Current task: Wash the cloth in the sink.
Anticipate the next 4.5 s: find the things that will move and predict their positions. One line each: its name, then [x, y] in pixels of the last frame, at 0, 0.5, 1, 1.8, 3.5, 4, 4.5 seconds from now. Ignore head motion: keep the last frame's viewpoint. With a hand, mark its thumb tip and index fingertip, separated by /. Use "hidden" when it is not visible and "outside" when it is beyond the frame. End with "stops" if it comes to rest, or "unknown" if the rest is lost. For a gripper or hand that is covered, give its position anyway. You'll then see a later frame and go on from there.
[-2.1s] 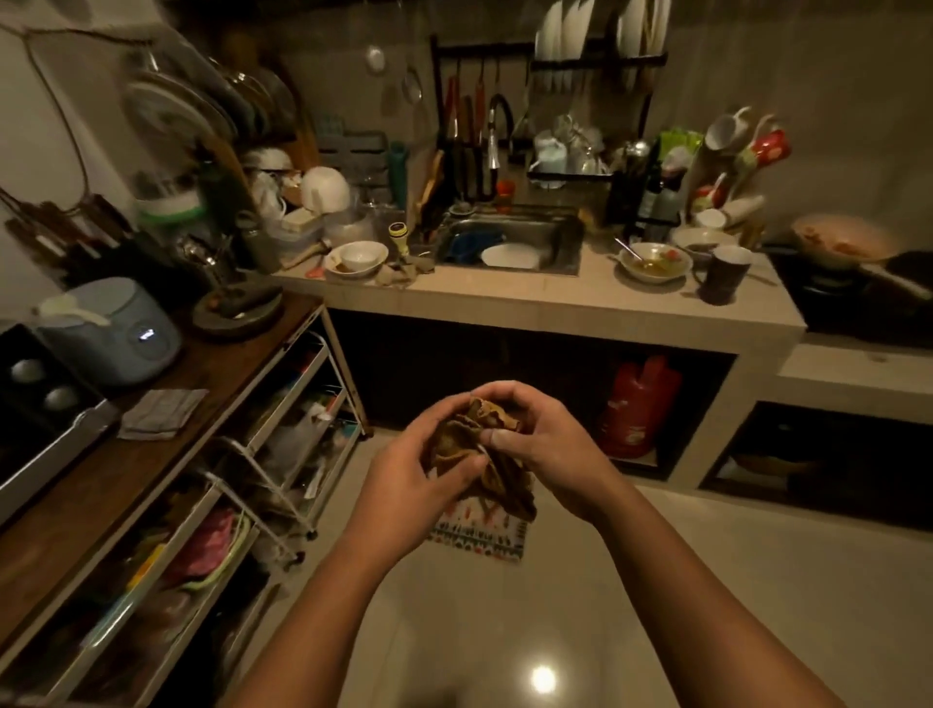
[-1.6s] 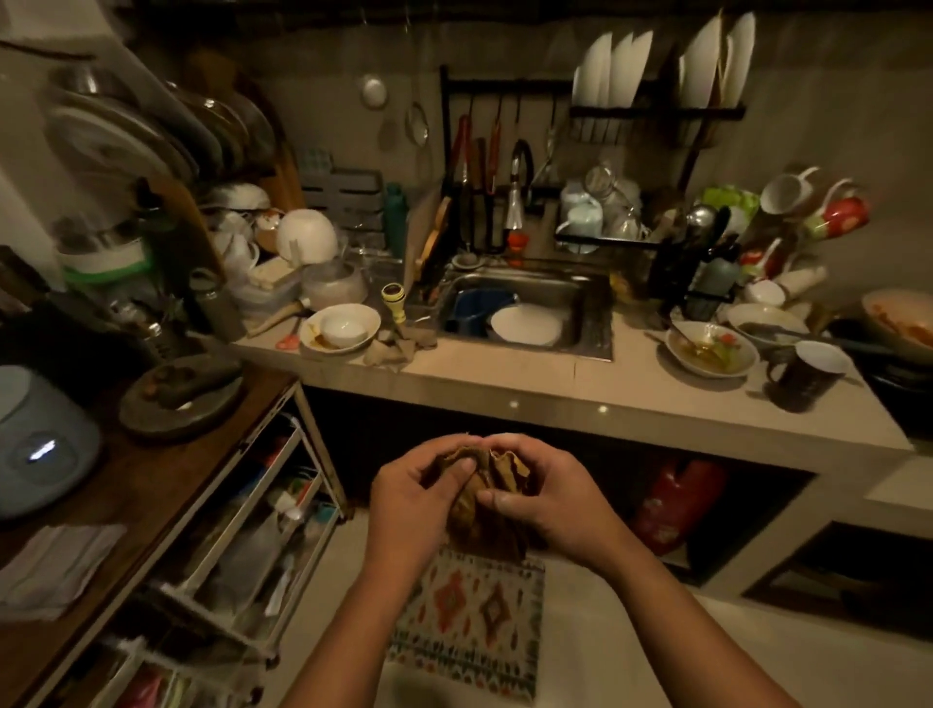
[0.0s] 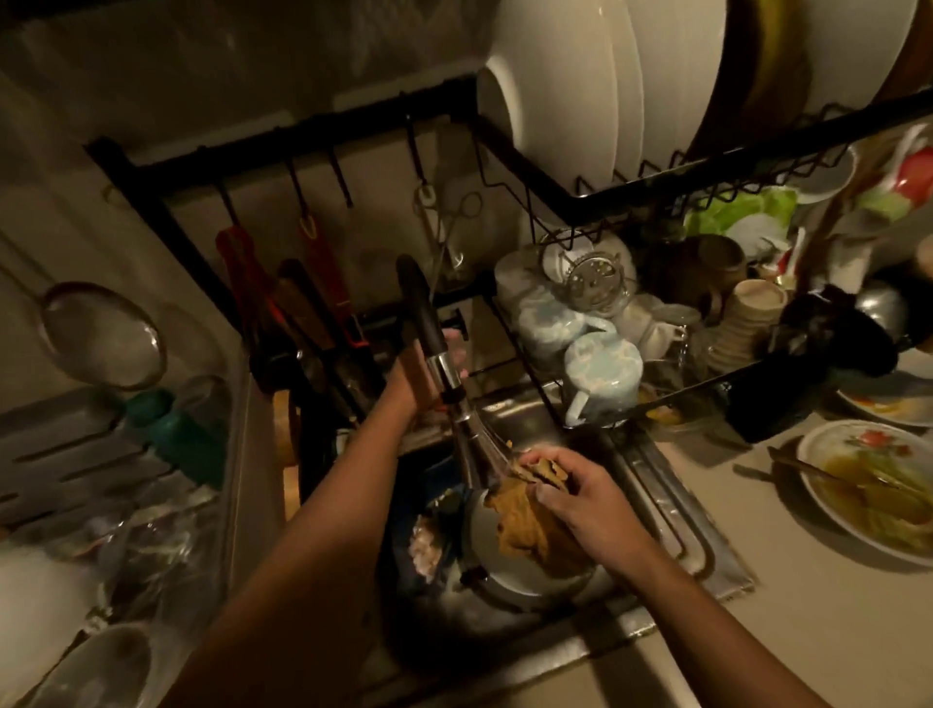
yellow-brown cloth: [531, 514] [515, 503] [486, 520] [496, 538] [532, 511] [511, 532] [517, 523]
right hand: [534, 489]/[518, 463] [502, 483]/[495, 458] [491, 500]/[490, 487] [525, 530]/[521, 504] [527, 506]/[526, 496] [514, 527]/[508, 513] [513, 516]/[510, 508]

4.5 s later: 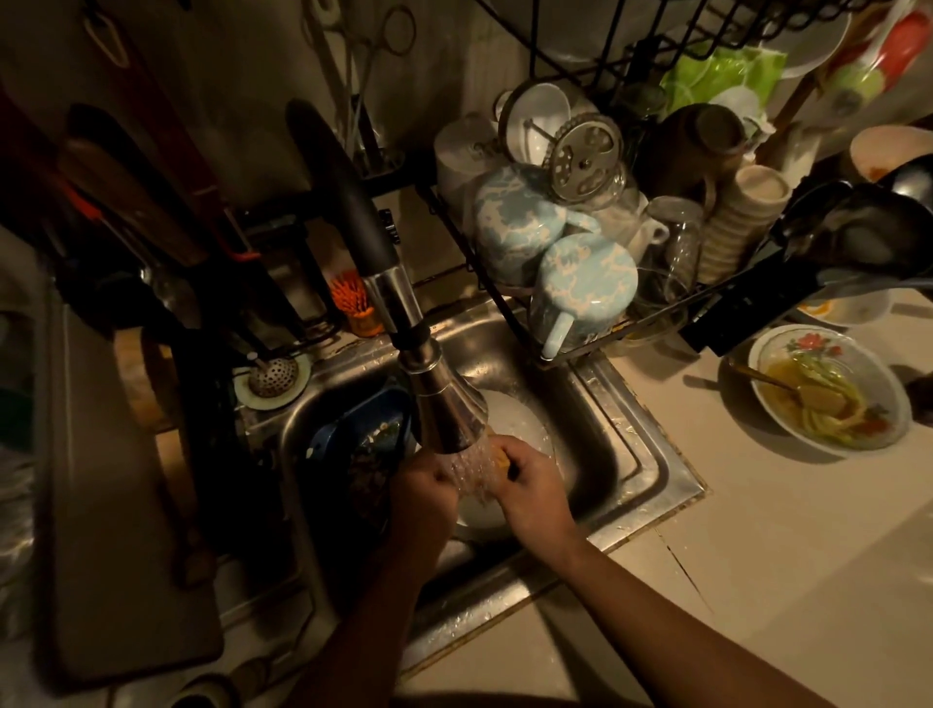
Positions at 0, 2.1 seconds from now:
right hand: [473, 460]/[469, 451] [508, 447]/[490, 436]

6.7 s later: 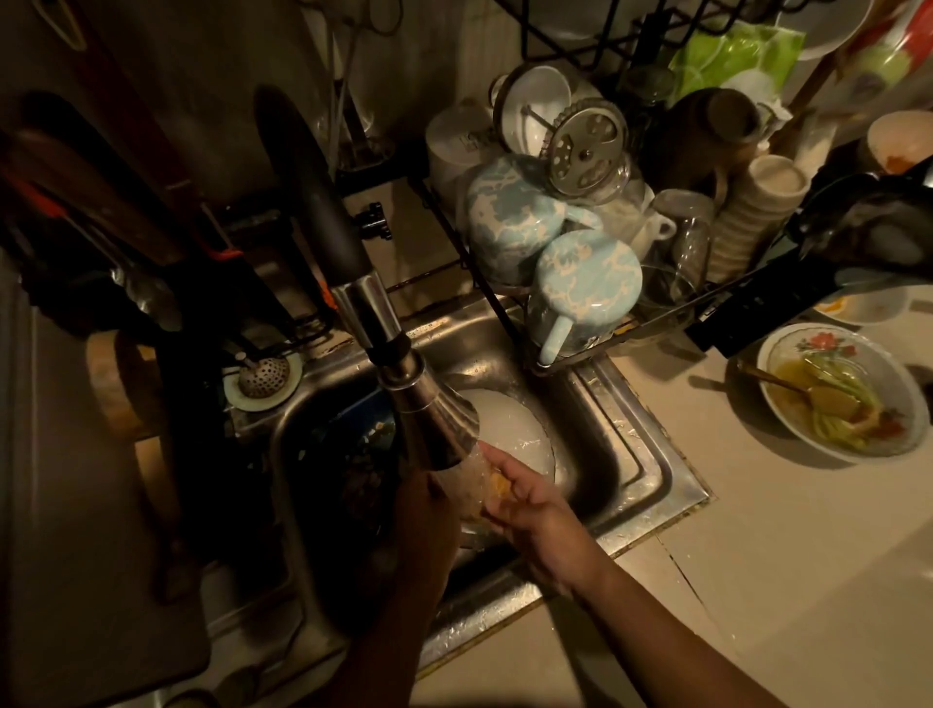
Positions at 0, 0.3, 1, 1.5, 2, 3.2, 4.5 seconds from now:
yellow-brown cloth: [483, 491] [494, 462] [483, 463] [481, 477] [481, 475] [472, 485] [480, 464]
left hand: [446, 475]/[450, 457] [487, 473]/[496, 460] [461, 530]/[465, 532] unknown
right hand: [484, 502]/[471, 450] [499, 464]/[494, 446] [489, 451]/[474, 449] [484, 471]/[468, 469] [505, 454]/[480, 454] [476, 482]/[461, 469] [501, 447]/[483, 431]

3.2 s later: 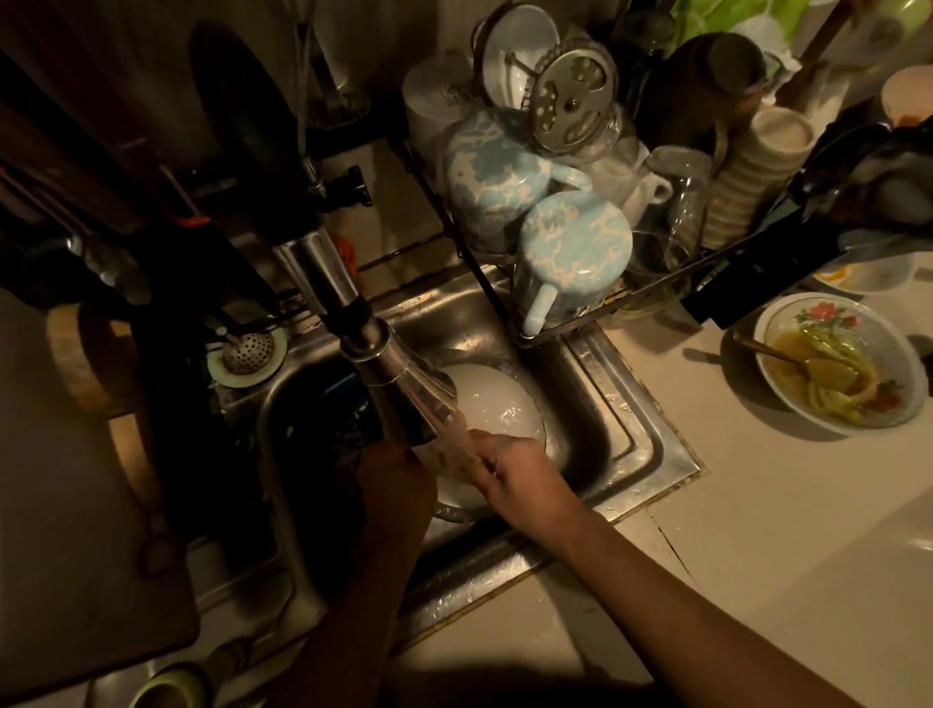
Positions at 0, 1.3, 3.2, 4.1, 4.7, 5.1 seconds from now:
yellow-brown cloth: [459, 460] [466, 439] [457, 450] [473, 457] [459, 479] [460, 450]
left hand: [432, 467]/[428, 462] [432, 454]/[427, 455] [424, 457]/[434, 456] [456, 462]/[467, 444] [417, 467]/[430, 454] [448, 460]/[452, 451]
right hand: [463, 458]/[448, 444] [488, 422]/[469, 405] [473, 432]/[471, 430] [492, 441]/[478, 437] [478, 450]/[463, 451] [474, 453]/[470, 410]

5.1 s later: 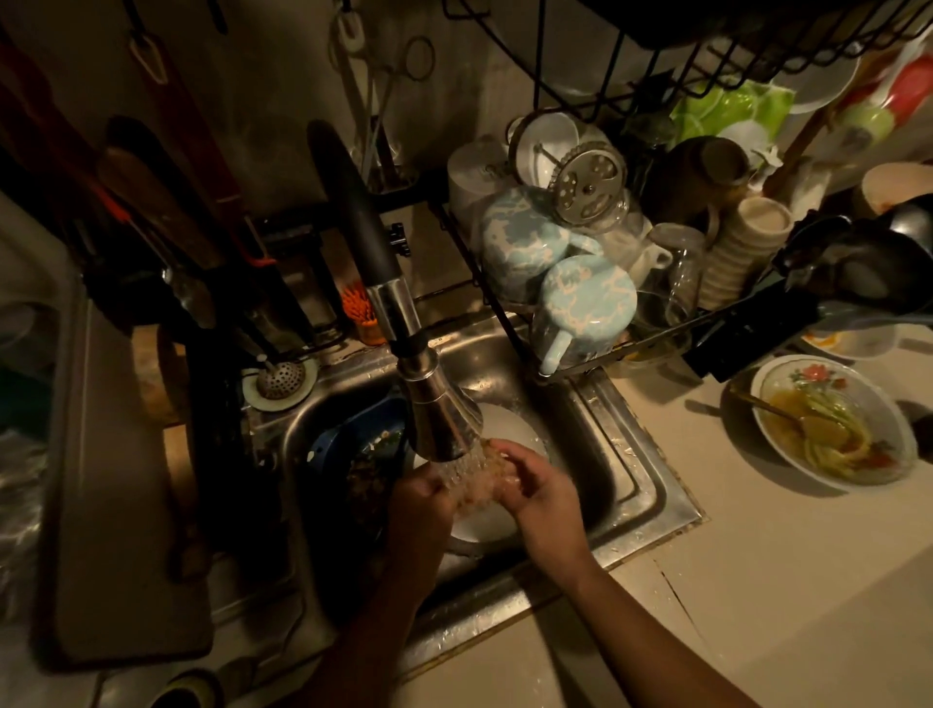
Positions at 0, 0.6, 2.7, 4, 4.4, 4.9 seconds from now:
yellow-brown cloth: [475, 479] [465, 492] [466, 485] [475, 472] [466, 472] [456, 468]
left hand: [464, 487]/[467, 479] [448, 486]/[458, 481] [436, 485]/[438, 493] [439, 259]/[402, 219] [432, 276]/[409, 225] [457, 431]/[443, 415]
right hand: [488, 483]/[487, 441] [474, 490]/[466, 478] [477, 483]/[464, 486] [477, 422]/[454, 425] [468, 425]/[441, 457] [461, 429]/[447, 466]

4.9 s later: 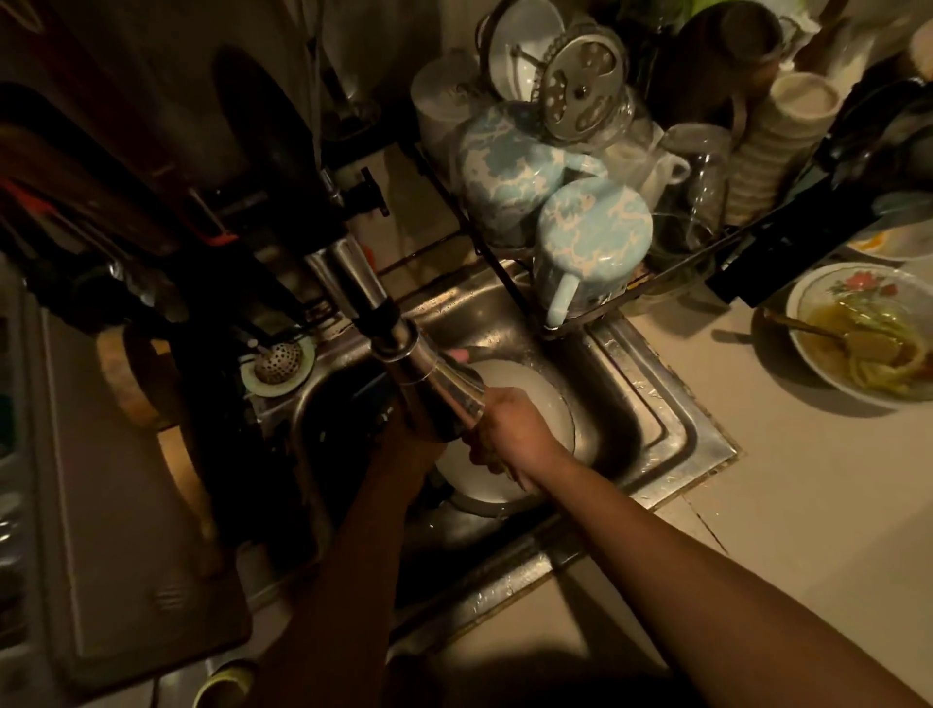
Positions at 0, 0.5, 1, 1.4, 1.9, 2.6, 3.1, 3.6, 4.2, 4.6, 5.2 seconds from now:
yellow-brown cloth: [469, 435] [502, 439] [508, 430] [501, 417] [501, 411] [500, 445] [510, 432] [503, 421] [513, 420] [508, 414] [511, 450]
left hand: [466, 396]/[450, 380] [509, 411]/[462, 387] [506, 441]/[509, 394] [483, 421]/[484, 413] [487, 414]/[489, 412] [509, 470]/[504, 395] [513, 445]/[496, 407] [504, 419]/[492, 409] [495, 418]/[505, 407] [495, 411]/[504, 392] [496, 444]/[500, 414]
right hand: [470, 394]/[460, 434] [498, 413]/[474, 420] [506, 426]/[491, 444] [503, 413]/[498, 431] [507, 410]/[497, 385] [503, 454]/[487, 451] [505, 434]/[499, 445] [524, 424]/[501, 396] [523, 420]/[511, 399] [509, 417]/[497, 393] [504, 422]/[487, 439]

